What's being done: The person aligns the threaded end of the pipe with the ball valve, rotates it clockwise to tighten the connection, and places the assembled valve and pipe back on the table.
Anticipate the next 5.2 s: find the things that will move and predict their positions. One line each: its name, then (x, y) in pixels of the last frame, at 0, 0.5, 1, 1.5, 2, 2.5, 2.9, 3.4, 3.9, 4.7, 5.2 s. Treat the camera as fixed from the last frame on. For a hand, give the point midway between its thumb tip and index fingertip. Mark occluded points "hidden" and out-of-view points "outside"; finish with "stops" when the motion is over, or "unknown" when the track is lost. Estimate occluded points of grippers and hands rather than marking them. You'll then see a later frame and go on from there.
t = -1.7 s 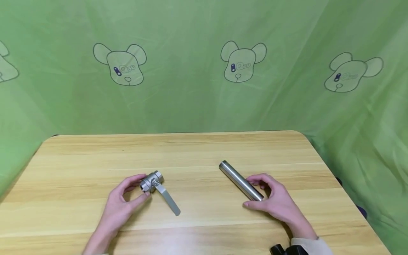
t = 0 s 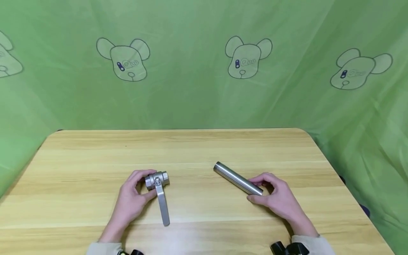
steel ball valve with lever handle: (157, 183) (161, 183) (159, 182) (166, 183) (169, 185) (172, 186) (174, 187) (177, 188) (176, 187) stops
threaded steel pipe: (238, 179) (238, 178) (238, 176) (232, 178) (216, 181) (216, 181) (217, 183) (216, 183) (214, 185) stops
left hand: (168, 180) (171, 179) (169, 179) (174, 181) (178, 184) (181, 185) (183, 185) (186, 187) (185, 186) stops
right hand: (257, 188) (256, 186) (258, 180) (257, 176) (243, 178) (243, 177) (244, 177) (243, 177) (241, 177) stops

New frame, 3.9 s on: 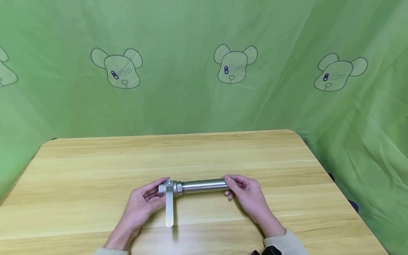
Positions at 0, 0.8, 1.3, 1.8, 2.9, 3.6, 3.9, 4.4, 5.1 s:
right hand: (234, 177) (233, 178) (233, 180) (233, 180) (231, 179) (231, 183) stops

